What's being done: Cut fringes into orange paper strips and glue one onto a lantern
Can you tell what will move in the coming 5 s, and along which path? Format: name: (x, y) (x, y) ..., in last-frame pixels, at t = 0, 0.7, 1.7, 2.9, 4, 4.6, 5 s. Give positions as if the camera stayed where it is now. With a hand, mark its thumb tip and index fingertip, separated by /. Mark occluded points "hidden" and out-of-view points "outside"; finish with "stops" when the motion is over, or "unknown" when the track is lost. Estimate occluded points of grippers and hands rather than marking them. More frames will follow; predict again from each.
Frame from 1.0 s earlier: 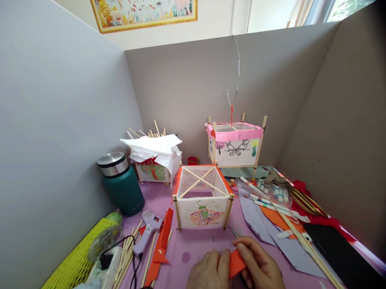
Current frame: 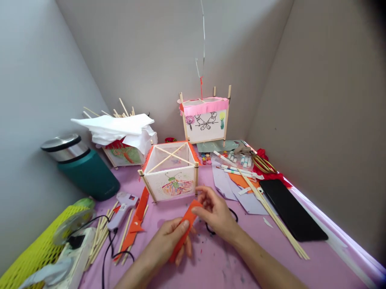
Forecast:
orange paper strip: (185, 228) (182, 246) hidden (197, 252) (194, 210) (197, 208) (197, 207)
black-handled scissors: (212, 226) (212, 226) (224, 219) (213, 213) (221, 202) stops
orange-trimmed lantern with insect drawing: (172, 174) (172, 174) (172, 174) (172, 174) (172, 174) (162, 177) (163, 174)
left hand: (190, 219)/(194, 230) (196, 230)/(194, 240) unknown
right hand: (194, 206)/(195, 194) (198, 211)/(197, 220) (236, 227)/(226, 219) (204, 222)/(206, 214) (211, 207)/(213, 201) stops

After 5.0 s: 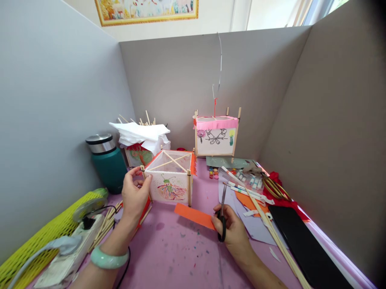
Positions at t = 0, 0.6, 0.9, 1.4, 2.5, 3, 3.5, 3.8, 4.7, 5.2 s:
orange paper strip: (196, 216) (197, 216) (196, 216) (200, 229) (177, 233) (176, 231) (182, 228) (185, 228) (184, 229) (182, 231)
black-handled scissors: (223, 214) (222, 214) (222, 213) (218, 222) (214, 221) (205, 230) stops
orange-trimmed lantern with insect drawing: (170, 178) (166, 173) (174, 171) stops
left hand: (150, 176)/(142, 170) (148, 176)/(144, 179) (156, 175)/(152, 177) (190, 206)/(192, 197) (197, 212)/(191, 218) (197, 211)/(193, 218) (195, 219)/(195, 223) (195, 220)/(196, 224) (197, 220)/(197, 226) (198, 217)/(197, 226)
right hand: (211, 217)/(214, 211) (211, 216)/(215, 211) (211, 216)/(215, 211) (208, 226)/(210, 218) (207, 230)/(204, 213) (201, 251)/(204, 235) (200, 251)/(204, 238) (201, 254)/(204, 240) (200, 252)/(209, 245) (203, 243)/(207, 241)

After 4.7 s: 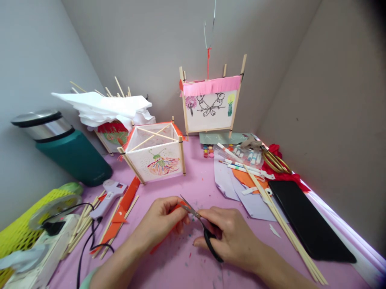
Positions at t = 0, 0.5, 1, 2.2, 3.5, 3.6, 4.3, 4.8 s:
left hand: (190, 211)/(190, 217) (192, 208)/(190, 217) (191, 205)/(186, 211) (195, 211)/(191, 216) (192, 203)/(186, 209) stops
right hand: (195, 244)/(206, 235) (198, 234)/(203, 230) (197, 235)/(197, 223) (193, 243)/(202, 232) (195, 245)/(204, 228) (195, 244)/(204, 227) (194, 241)/(206, 231) (194, 246)/(206, 232)

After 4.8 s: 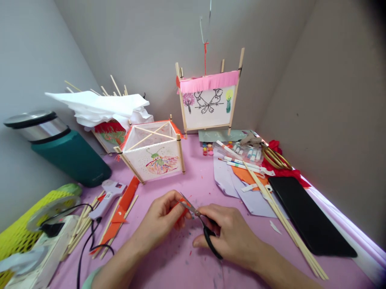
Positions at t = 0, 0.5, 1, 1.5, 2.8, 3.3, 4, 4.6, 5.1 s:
orange paper strip: (179, 218) (179, 217) (179, 218) (178, 219) (178, 224) (176, 224) (172, 221) stops
right hand: (195, 244)/(206, 230) (193, 242)/(205, 231) (193, 239)/(203, 229) (193, 237)/(203, 227) (192, 240)/(200, 225) (193, 238)/(201, 227) (194, 241)/(205, 228) (193, 239)/(203, 226) (193, 242)/(200, 224)

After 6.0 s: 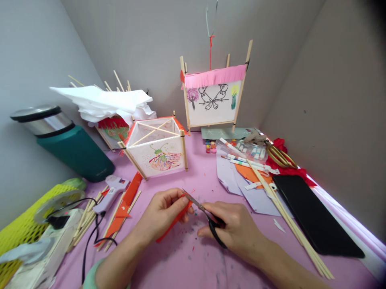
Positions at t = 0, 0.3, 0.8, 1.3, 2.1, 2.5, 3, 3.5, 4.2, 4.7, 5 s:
right hand: (198, 228)/(202, 218) (196, 236)/(203, 220) (195, 237)/(200, 219) (197, 232)/(203, 220) (196, 235)/(202, 218) (197, 235)/(206, 222) (198, 230)/(204, 220) (199, 227)/(206, 221) (198, 231)/(204, 222) stops

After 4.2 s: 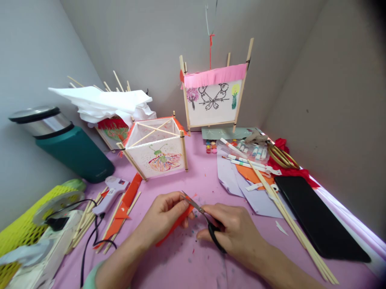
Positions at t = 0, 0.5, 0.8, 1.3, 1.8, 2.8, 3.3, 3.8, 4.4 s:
right hand: (198, 233)/(204, 224) (198, 233)/(202, 221) (199, 233)/(203, 222) (199, 236)/(203, 220) (198, 237)/(203, 223) (200, 231)/(205, 223) (201, 231)/(202, 218) stops

